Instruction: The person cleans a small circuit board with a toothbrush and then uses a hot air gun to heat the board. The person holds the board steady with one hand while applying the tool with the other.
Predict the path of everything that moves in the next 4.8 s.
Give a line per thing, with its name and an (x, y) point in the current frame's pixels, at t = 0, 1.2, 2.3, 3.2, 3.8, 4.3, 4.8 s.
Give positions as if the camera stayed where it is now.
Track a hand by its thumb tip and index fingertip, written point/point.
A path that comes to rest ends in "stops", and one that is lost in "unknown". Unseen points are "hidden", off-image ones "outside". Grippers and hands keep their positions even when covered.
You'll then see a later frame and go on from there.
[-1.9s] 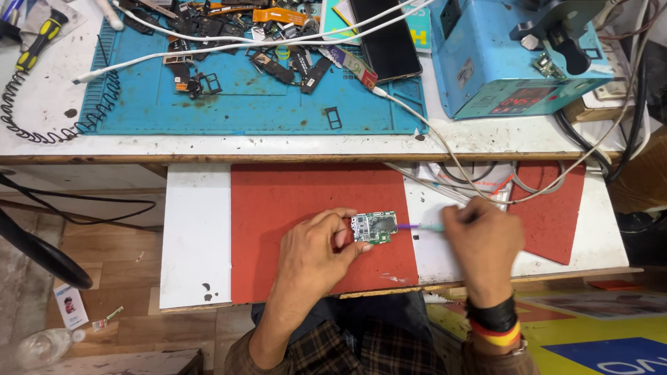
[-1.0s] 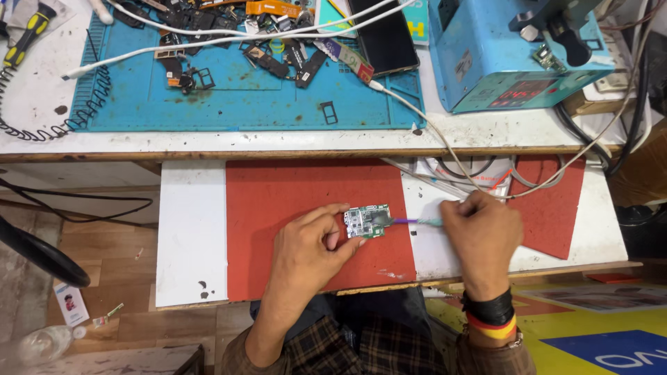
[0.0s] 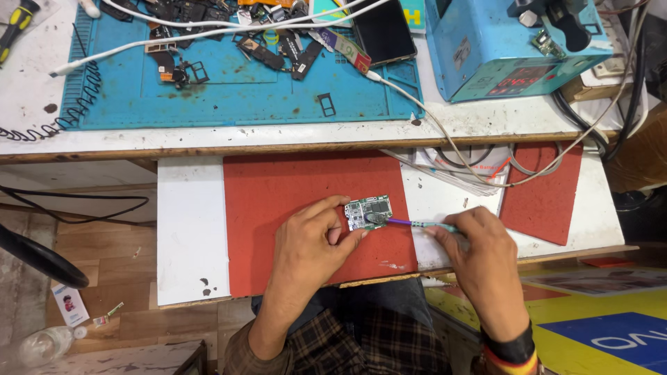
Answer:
purple and teal toothbrush: (413, 223) (399, 248) (394, 247) (388, 250) (374, 251) (387, 246) (408, 232)
right hand: (433, 229)/(447, 223) (411, 291)/(408, 260) (401, 282)/(402, 261) (399, 284)/(397, 277) (389, 292)/(383, 272) (405, 277)/(412, 278) (425, 262)/(423, 242)

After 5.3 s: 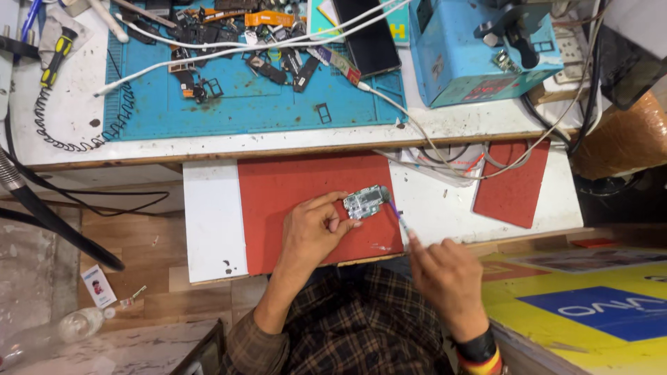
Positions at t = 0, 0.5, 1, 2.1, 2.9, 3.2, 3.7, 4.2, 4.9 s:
purple and teal toothbrush: (401, 220) (394, 225) (400, 209) (395, 212) (397, 214) (405, 209) (436, 195) (447, 200) (447, 200)
black hot air gun with hose: hidden outside outside outside outside (242, 222) (316, 186) (309, 183) (314, 187)
left hand: (356, 223)/(322, 232) (357, 222)/(325, 228) (358, 220)/(327, 226) outside/(34, 129) outside (122, 323)/(139, 274) (251, 241)/(213, 227) (197, 228)/(203, 213) (240, 195)/(220, 197)
right hand: (413, 249)/(412, 242) (412, 242)/(406, 228) (437, 223)/(421, 207) (419, 222)/(412, 208) (433, 219)/(415, 203) (438, 221)/(419, 204) (454, 211)/(457, 195) (394, 226)/(404, 188) (389, 222)/(390, 194)

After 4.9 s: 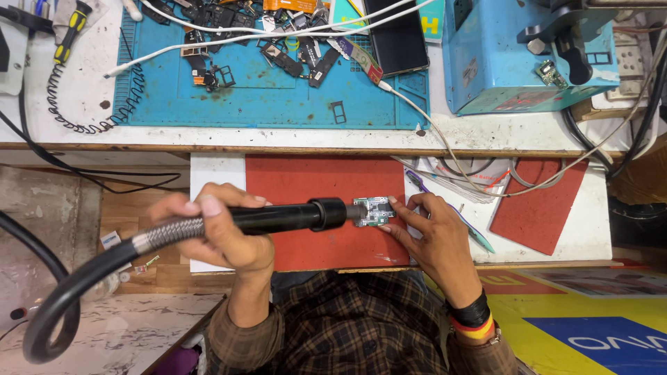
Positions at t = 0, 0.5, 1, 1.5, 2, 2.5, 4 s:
black hot air gun with hose: (283, 218) (287, 218) (306, 210) (309, 209) (292, 213) (280, 213) (303, 208)
left hand: (215, 200)/(196, 199) (224, 195)/(208, 198) (245, 191)/(227, 193) (249, 190)/(231, 194) (224, 192)/(210, 197) (207, 194)/(194, 199) (240, 190)/(227, 195)

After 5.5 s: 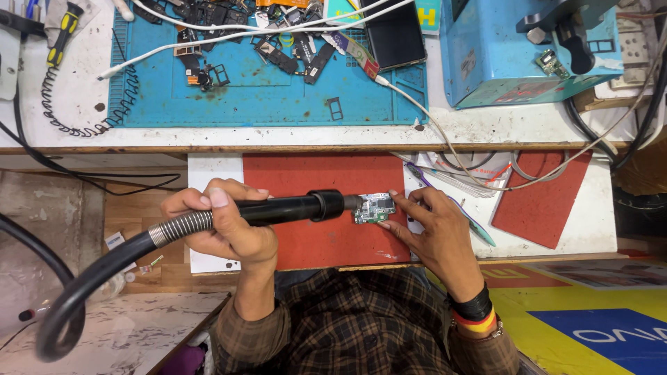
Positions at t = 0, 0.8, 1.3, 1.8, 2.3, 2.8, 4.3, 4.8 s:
black hot air gun with hose: (281, 210) (291, 206) (301, 203) (297, 199) (286, 204) (280, 206) (272, 204) (272, 211)
left hand: (215, 190)/(204, 196) (229, 188)/(215, 192) (240, 178)/(225, 182) (231, 175)/(217, 180) (216, 178)/(206, 180) (208, 180)/(198, 183) (200, 184)/(191, 188) (202, 186)/(192, 191)

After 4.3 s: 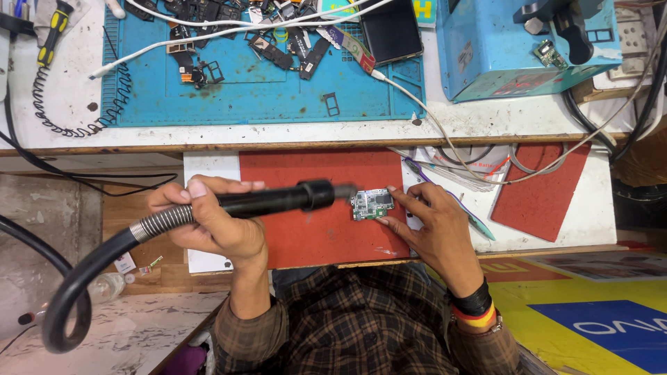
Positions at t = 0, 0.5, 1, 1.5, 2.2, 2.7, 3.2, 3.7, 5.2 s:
small green circuit board: (372, 203) (376, 191) (372, 185) (372, 193) stops
black hot air gun with hose: (269, 201) (269, 208) (263, 208) (265, 207) (270, 212) (272, 203) (276, 200) (286, 200) (298, 197)
left hand: (196, 182)/(186, 186) (197, 184)/(187, 189) (183, 185)/(172, 190) (187, 183)/(174, 188) (198, 180)/(186, 184) (200, 173)/(188, 178) (206, 170)/(193, 177) (221, 169)/(208, 176) (236, 168)/(222, 174)
right hand: (384, 221)/(392, 191) (383, 220)/(395, 187) (384, 207)/(391, 184) (376, 211)/(391, 175) (382, 215)/(392, 178) stops

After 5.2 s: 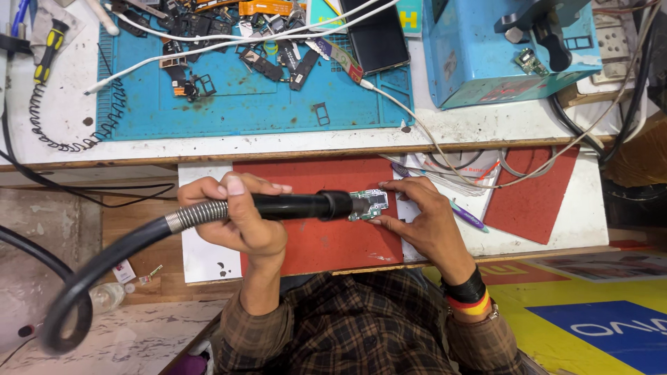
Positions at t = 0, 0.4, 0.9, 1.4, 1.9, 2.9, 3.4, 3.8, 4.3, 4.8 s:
black hot air gun with hose: (292, 206) (293, 200) (294, 202) (295, 203) (296, 204) (273, 209) (268, 212) (275, 217) (284, 212) (292, 205)
left hand: (231, 180)/(218, 186) (231, 182)/(218, 187) (231, 180)/(218, 187) (235, 179)/(221, 185) (237, 182)/(225, 188) (205, 194)/(193, 200) (196, 197)/(186, 201) (208, 193)/(197, 199) (219, 188)/(206, 193) (233, 185)/(220, 190)

